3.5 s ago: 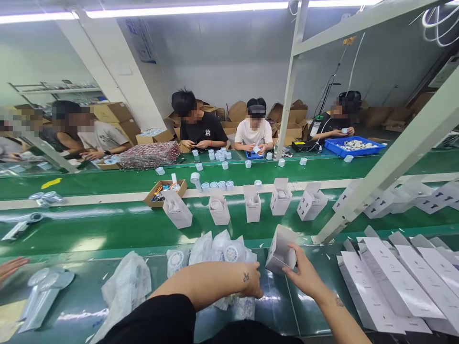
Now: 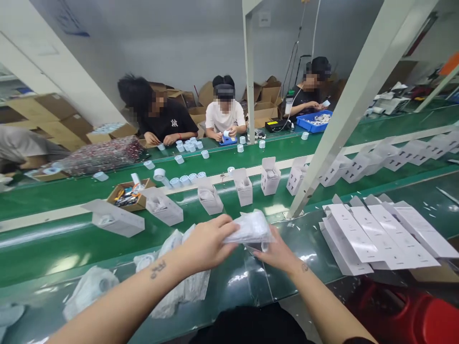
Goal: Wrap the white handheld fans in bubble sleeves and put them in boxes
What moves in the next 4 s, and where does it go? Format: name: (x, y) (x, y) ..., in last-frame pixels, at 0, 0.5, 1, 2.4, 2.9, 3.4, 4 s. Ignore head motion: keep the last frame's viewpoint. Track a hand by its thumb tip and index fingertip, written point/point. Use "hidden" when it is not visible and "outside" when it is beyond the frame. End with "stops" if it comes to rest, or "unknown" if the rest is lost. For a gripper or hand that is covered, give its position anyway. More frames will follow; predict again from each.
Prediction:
white product box: (257, 245) (259, 237) (264, 243) (72, 240) (110, 228) stops
white fan in bubble sleeve: (247, 229) (262, 225) (275, 242) hidden hidden hidden hidden
white fan in bubble sleeve: (145, 263) (145, 263) (145, 263) (145, 263) (145, 263) (123, 267) (210, 254)
left hand: (231, 243)/(237, 235) (247, 235)/(253, 233) (270, 249)/(282, 235) (30, 262)/(41, 261) (108, 257)/(118, 255) (119, 278)/(131, 258) (199, 248)/(196, 241)
right hand: (257, 253)/(257, 228) (266, 248)/(273, 225) (269, 254)/(269, 228) unknown

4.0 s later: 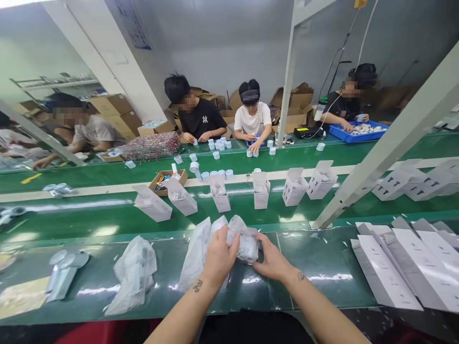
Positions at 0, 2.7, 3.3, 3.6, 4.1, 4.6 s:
white product box: (257, 250) (140, 204) stops
white product box: hidden (255, 250) (256, 258) (245, 256) stops
white fan in bubble sleeve: (242, 241) (118, 204) hidden hidden hidden hidden
white fan in bubble sleeve: hidden (198, 254) (221, 246) (224, 250) (236, 258) (243, 257)
left hand: (233, 233)/(229, 228) (204, 262)/(198, 243) (192, 264)/(203, 251) (207, 262)/(214, 257) (234, 265)/(241, 246) (238, 279)/(244, 264)
right hand: (253, 263)/(251, 240) (241, 260)/(260, 249) (231, 265)/(239, 240) (234, 270)/(239, 243) (238, 271)/(238, 244) (244, 273)/(245, 262)

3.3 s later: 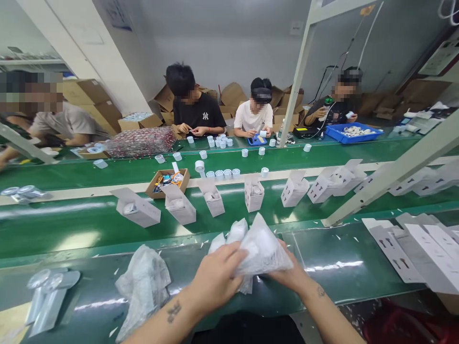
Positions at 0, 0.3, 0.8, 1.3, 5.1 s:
white product box: (281, 258) (274, 260) (281, 265) (287, 264) (232, 204)
white fan in bubble sleeve: (260, 250) (265, 254) (277, 261) (279, 259) hidden
left hand: (232, 272)/(241, 257) (252, 268)/(255, 262) (277, 268)/(278, 249) (280, 282)/(280, 266) (250, 262)/(236, 249)
right hand: (265, 268)/(268, 242) (268, 273)/(268, 244) (274, 273)/(269, 246) (281, 275)/(281, 264) unknown

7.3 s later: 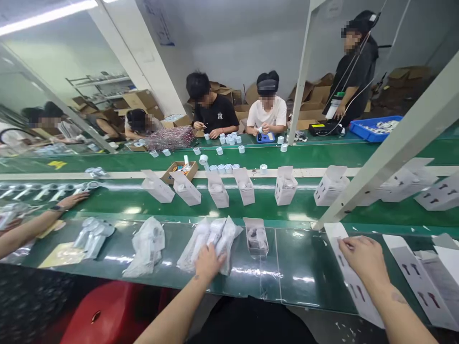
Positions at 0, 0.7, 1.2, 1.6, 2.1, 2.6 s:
white product box: (351, 272) (294, 255) (286, 251) (277, 241) (273, 241) (286, 239)
white product box: hidden hidden hidden hidden (448, 282) (403, 282)
white fan in bubble sleeve: (226, 244) (223, 249) (275, 243) (288, 249) (276, 246) (285, 241)
left hand: (222, 254)/(214, 244) (209, 256)/(212, 250) (260, 261)/(276, 255) (287, 263)/(296, 253) (282, 247)/(282, 248) (216, 247)/(205, 246)
right hand: (341, 240)/(342, 246) (298, 275)/(299, 257) (287, 266)/(292, 244) (289, 266)/(292, 240) (434, 255)/(444, 237) (388, 275)/(383, 243)

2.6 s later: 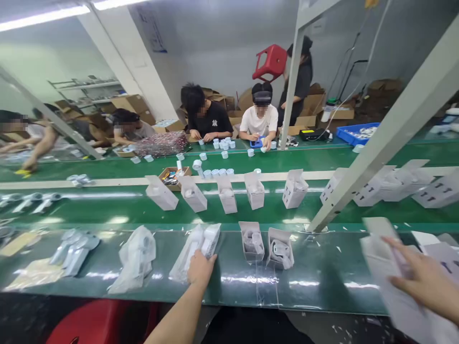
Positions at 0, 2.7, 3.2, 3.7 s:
white product box: (391, 277) (307, 243) stops
white fan in bubble sleeve: (208, 244) hidden (310, 252) (310, 252)
white fan in bubble sleeve: (188, 251) (192, 245) (223, 247) (304, 252)
left hand: (211, 256)/(200, 255) (194, 262)/(190, 256) unknown

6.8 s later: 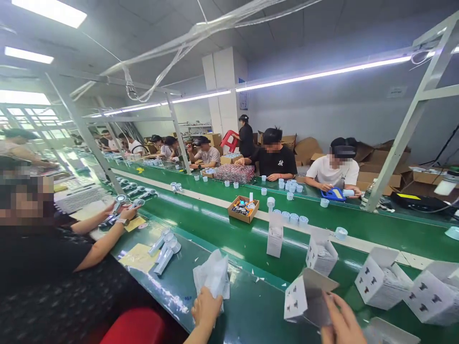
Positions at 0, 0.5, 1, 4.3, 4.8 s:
white product box: outside outside outside (277, 269) (187, 203)
white product box: outside outside outside hidden (218, 214)
white product box: hidden (295, 318) (307, 297) (235, 224) (235, 224)
white fan in bubble sleeve: (213, 277) (280, 282) (311, 311) hidden hidden
left hand: (219, 295)/(215, 295) (258, 296)/(258, 281) (301, 321)/(310, 306) (253, 257)/(252, 263) (178, 204)/(177, 205)

